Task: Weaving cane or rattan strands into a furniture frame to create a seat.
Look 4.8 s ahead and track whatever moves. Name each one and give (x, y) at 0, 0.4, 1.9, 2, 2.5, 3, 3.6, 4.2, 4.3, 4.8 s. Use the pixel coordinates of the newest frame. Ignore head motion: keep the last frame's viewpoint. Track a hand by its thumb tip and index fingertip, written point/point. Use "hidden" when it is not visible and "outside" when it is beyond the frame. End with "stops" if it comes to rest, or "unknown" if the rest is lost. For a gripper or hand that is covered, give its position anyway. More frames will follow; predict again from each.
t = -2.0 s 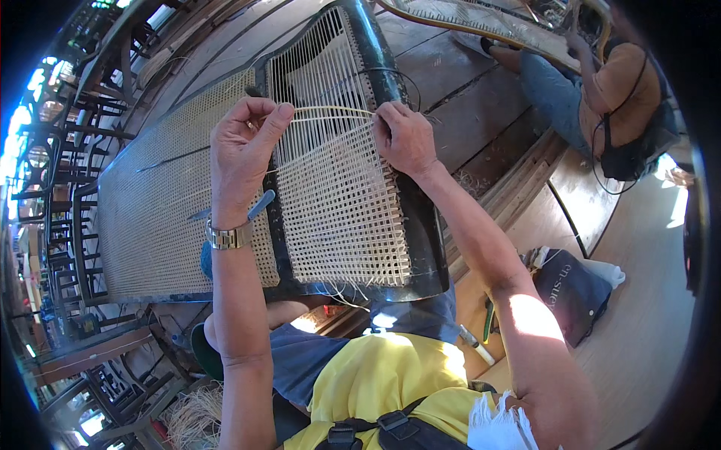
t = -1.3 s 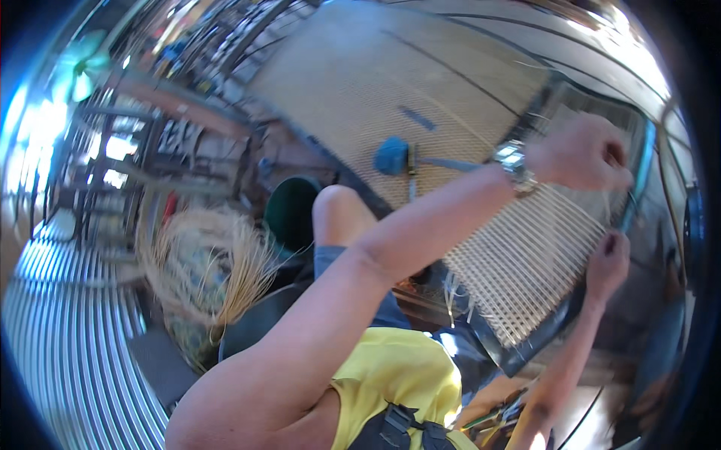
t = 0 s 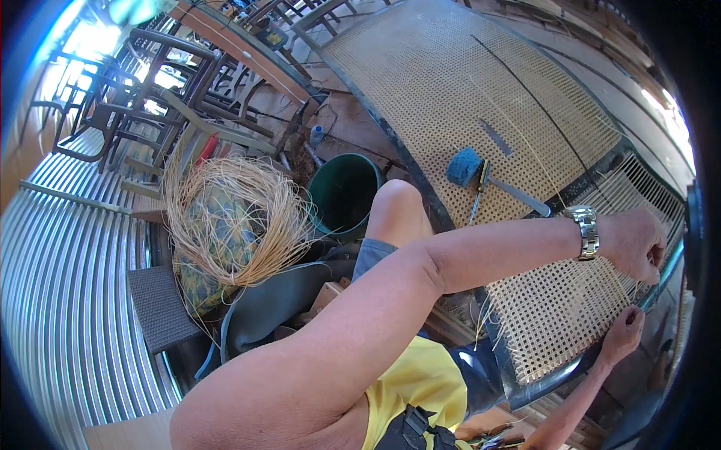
thin pale cane strand: (642, 292) (640, 293) (635, 274) (643, 282) (631, 259) (587, 285) (648, 307) (656, 336) (651, 346) (649, 372)
left hand: (648, 279)/(648, 268) (646, 280)/(646, 272) (645, 258)/(642, 247) (640, 251)/(638, 241) (630, 206)/(629, 205) (615, 268)/(623, 260) (622, 259)/(619, 259) (617, 308)/(624, 300) (621, 311)/(626, 301) (612, 333)/(607, 332)
right hand: (631, 309)/(633, 309) (632, 306)/(635, 309) (624, 305)/(627, 307) (627, 320)/(629, 321) (627, 288)/(626, 281) (596, 314)/(595, 307) (624, 335)/(629, 330) (636, 314)/(634, 316) (638, 322)/(632, 322) (618, 337)/(615, 335)

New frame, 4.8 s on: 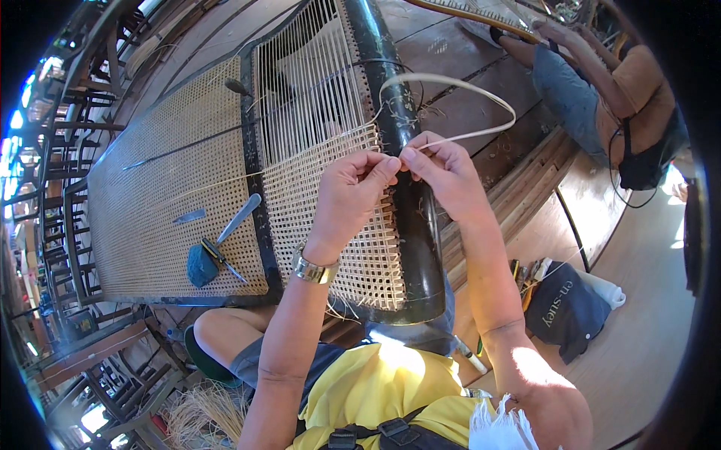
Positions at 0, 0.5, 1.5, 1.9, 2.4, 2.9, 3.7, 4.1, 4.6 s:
thin pale cane strand: (484, 93) (486, 77) (289, 141) (272, 141) (278, 137) (300, 112) (279, 117) (276, 120) (269, 137)
left hand: (393, 162)/(392, 167) (382, 141)/(378, 140) (359, 118)/(363, 120) (359, 119)/(363, 120) (360, 121)/(364, 123) (359, 118)/(366, 119) (349, 120)/(355, 116) stops
right hand: (403, 153)/(400, 156) (412, 133)/(413, 140) (396, 115)/(403, 115) (399, 116)/(408, 117) (396, 115)/(404, 114) (391, 117)/(400, 122) (372, 124)/(383, 123) (369, 127)/(381, 125) (365, 128)/(376, 125)

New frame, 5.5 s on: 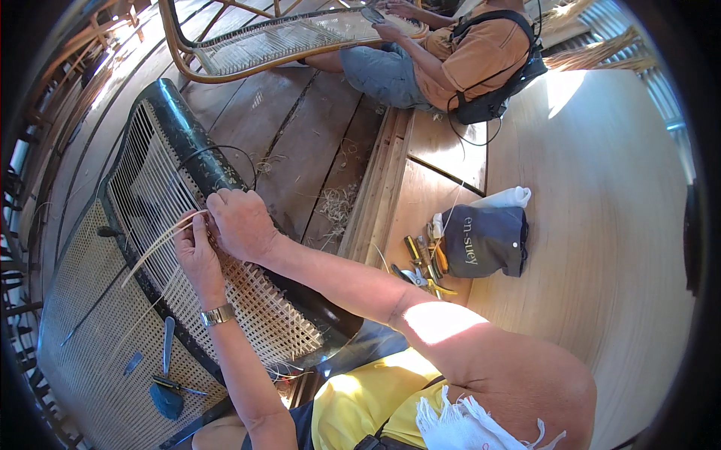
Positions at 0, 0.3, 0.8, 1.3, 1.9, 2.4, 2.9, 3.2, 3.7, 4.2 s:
thin pale cane strand: (146, 255) (144, 279) (147, 270) (150, 264) (151, 273) (153, 257) (152, 258) (156, 263) (136, 240) (151, 253)

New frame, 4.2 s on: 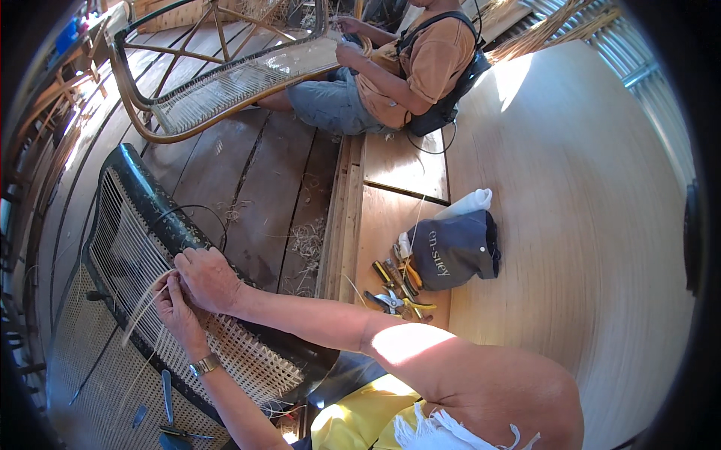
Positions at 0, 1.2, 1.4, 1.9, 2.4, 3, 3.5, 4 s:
thin pale cane strand: (137, 313) (127, 306) (136, 309) (143, 325) (179, 284) (184, 276) (196, 274) (195, 275)
left hand: (169, 279)/(172, 273) (175, 276)/(174, 270) (174, 276)/(174, 269) (172, 281)/(175, 271) (167, 279)/(174, 270) (184, 283)/(172, 268) (201, 295)/(166, 284) (246, 283)/(181, 278)
right hand: (181, 277)/(185, 269) (184, 273)/(189, 269) (196, 250)/(198, 250) (210, 263)/(205, 268) (253, 265)/(252, 257) (205, 260)/(195, 262) (214, 278)/(198, 269) (212, 272)/(193, 261)

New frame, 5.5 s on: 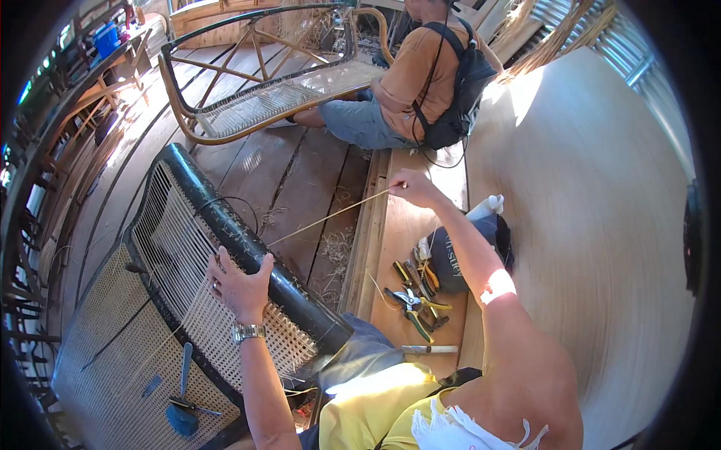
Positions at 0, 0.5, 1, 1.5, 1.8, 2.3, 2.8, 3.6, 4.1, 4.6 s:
thin pale cane strand: (331, 216) (317, 208) (276, 238) hidden hidden hidden hidden hidden hidden hidden
right hand: (392, 190)/(394, 189) (362, 150)/(361, 149) (279, 235)/(276, 232) (246, 245)/(237, 254) (248, 246)/(238, 255) (256, 247)/(246, 255) (260, 250)/(250, 257) (266, 255)/(256, 263) stops

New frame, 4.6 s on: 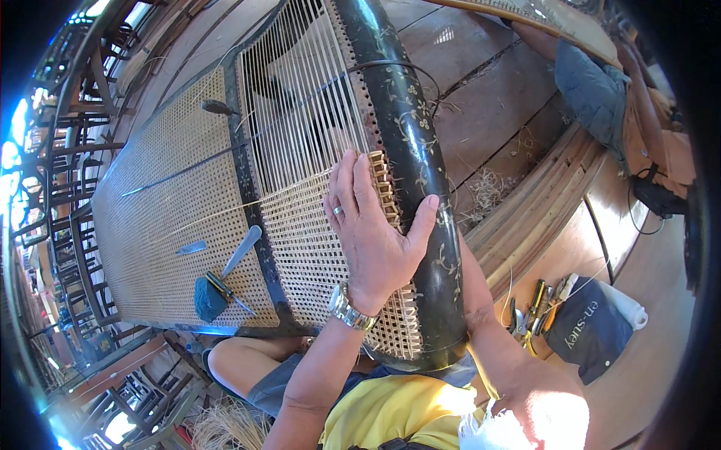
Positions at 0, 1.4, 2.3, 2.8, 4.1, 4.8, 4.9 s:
thin pale cane strand: hidden hidden (323, 194) (279, 173) (214, 232) (211, 266) (211, 266)
blue sponge: (208, 299) (208, 299) (208, 299) (208, 299) (400, 128) (236, 180) (167, 288)
right hand: (424, 163)/(406, 164) (441, 156)/(421, 155) (428, 234)/(455, 191) (426, 239)/(455, 196) (405, 150)/(391, 123) (252, 195)/(242, 184) (172, 301)/(163, 295)

